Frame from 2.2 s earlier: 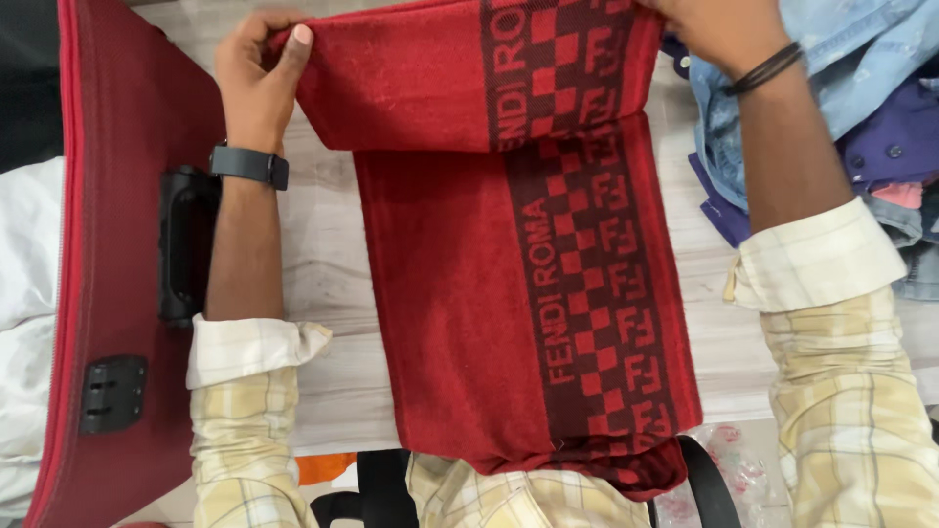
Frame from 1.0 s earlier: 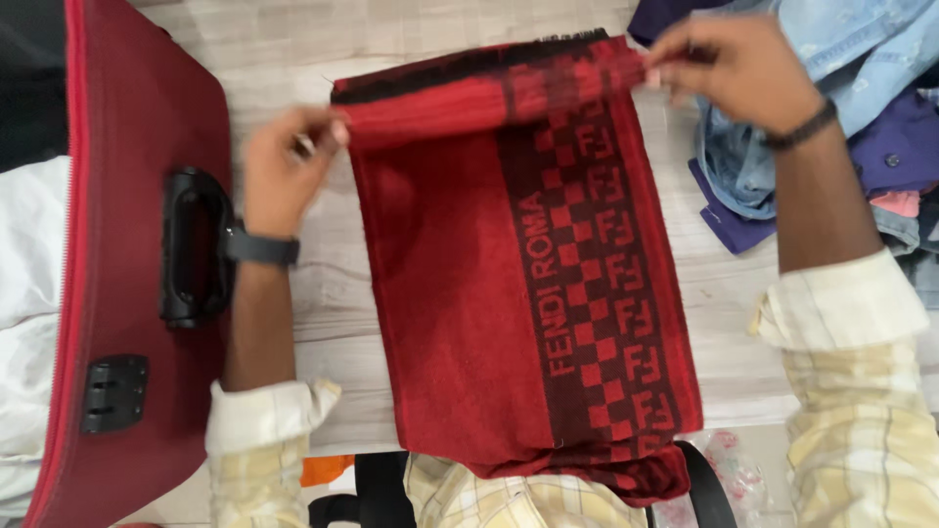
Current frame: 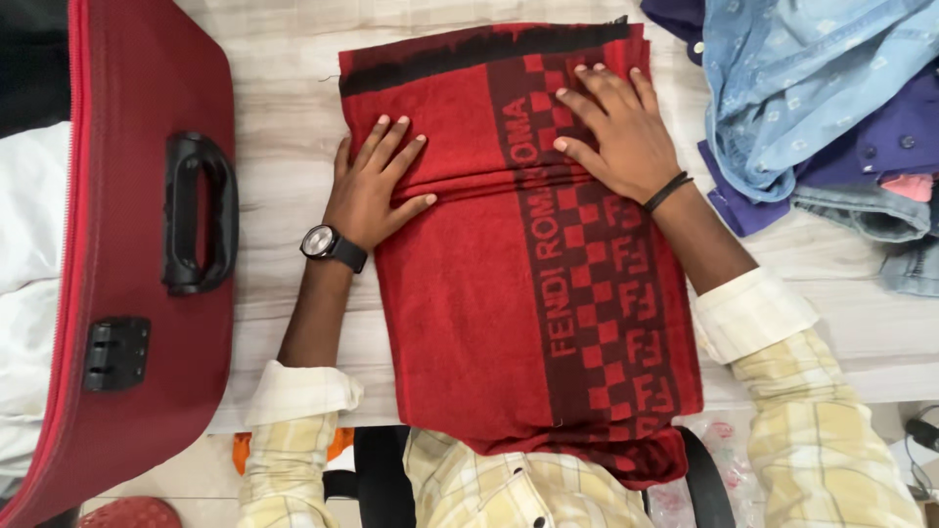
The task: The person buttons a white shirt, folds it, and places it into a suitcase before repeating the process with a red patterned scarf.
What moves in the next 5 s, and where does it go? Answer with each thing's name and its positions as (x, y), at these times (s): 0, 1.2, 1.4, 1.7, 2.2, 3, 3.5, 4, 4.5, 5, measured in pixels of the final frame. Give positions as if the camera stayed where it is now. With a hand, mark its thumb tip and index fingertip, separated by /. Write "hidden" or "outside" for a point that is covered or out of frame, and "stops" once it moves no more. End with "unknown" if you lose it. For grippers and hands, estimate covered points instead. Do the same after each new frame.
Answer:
red patterned scarf: (516, 246) (517, 255) (520, 255) (528, 270) (544, 216) (483, 137) (490, 179) (511, 184) stops
left hand: (434, 204)/(419, 140) (393, 220)/(380, 180) (385, 198)/(384, 176) (352, 174)/(346, 157) (315, 68)/(307, 49) outside (294, 3)/outside (337, 100)/(348, 87) (358, 199)/(360, 178) (429, 275)/(413, 246)
right hand: (558, 146)/(563, 96) (624, 182)/(622, 152) (633, 177)/(628, 154) (670, 142)/(677, 124) (683, 65)/(673, 46) (646, 14)/outside unknown

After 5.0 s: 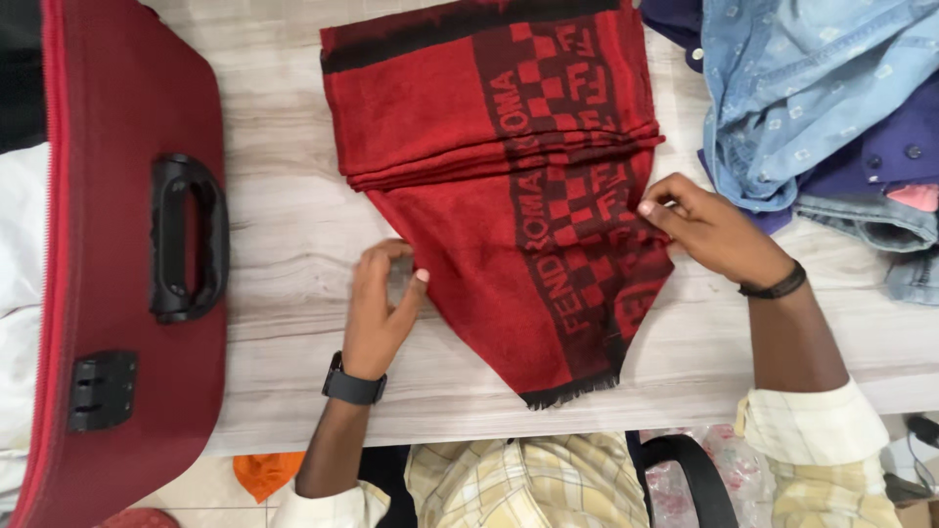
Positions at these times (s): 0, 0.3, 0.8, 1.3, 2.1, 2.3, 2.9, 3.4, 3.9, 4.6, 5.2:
red patterned scarf: (506, 188) (514, 198) (506, 221) (509, 217) (497, 201) (495, 192) (539, 290) (484, 131) (477, 150) (466, 124) (493, 163)
left hand: (426, 276)/(409, 247) (421, 300)/(395, 245) (380, 370)/(381, 305) (401, 215)/(370, 145) (385, 189)/(375, 147) (375, 164)/(374, 149) (350, 231)/(364, 199) (308, 64)/(309, 34) (348, 224)/(362, 205) (336, 152)/(325, 178) (461, 224)/(441, 171)
right hand: (640, 215)/(642, 213) (659, 260)/(680, 213) (682, 291)/(684, 253) (607, 178)/(606, 111) (623, 147)/(617, 122) (628, 141)/(621, 121) (710, 192)/(692, 173) (656, 28)/(653, 2) (624, 215)/(610, 196) (598, 199)/(602, 171) (606, 180)/(657, 130)

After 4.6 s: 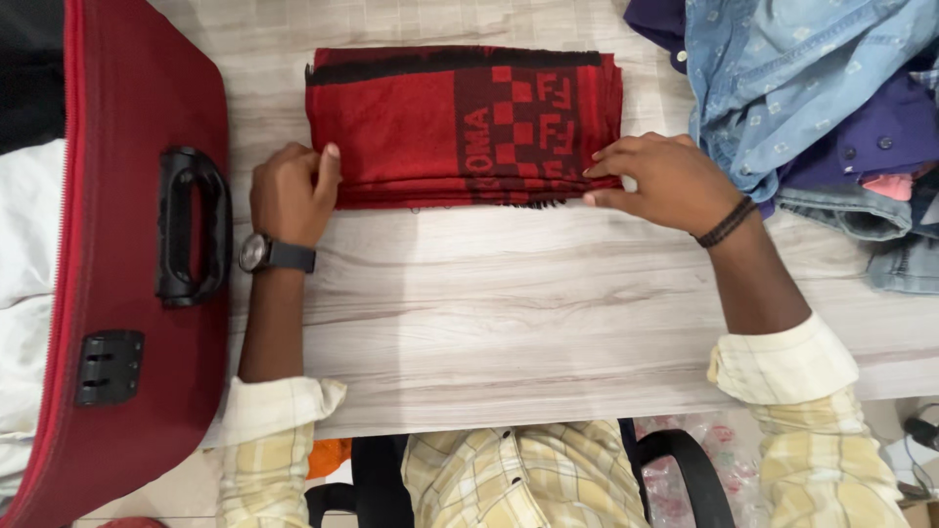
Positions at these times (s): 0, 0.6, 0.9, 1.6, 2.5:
red patterned scarf: (464, 128) (490, 165) (529, 189) (480, 278) (507, 289)
left hand: (340, 154)/(329, 180) (459, 223)/(440, 172) (520, 287)/(518, 233) (410, 344)/(328, 313) (454, 409)/(403, 326)
right hand: (591, 198)/(594, 172) (599, 182)/(647, 135) (642, 184)/(649, 139) (572, 198)/(574, 147) (575, 187)/(559, 142)

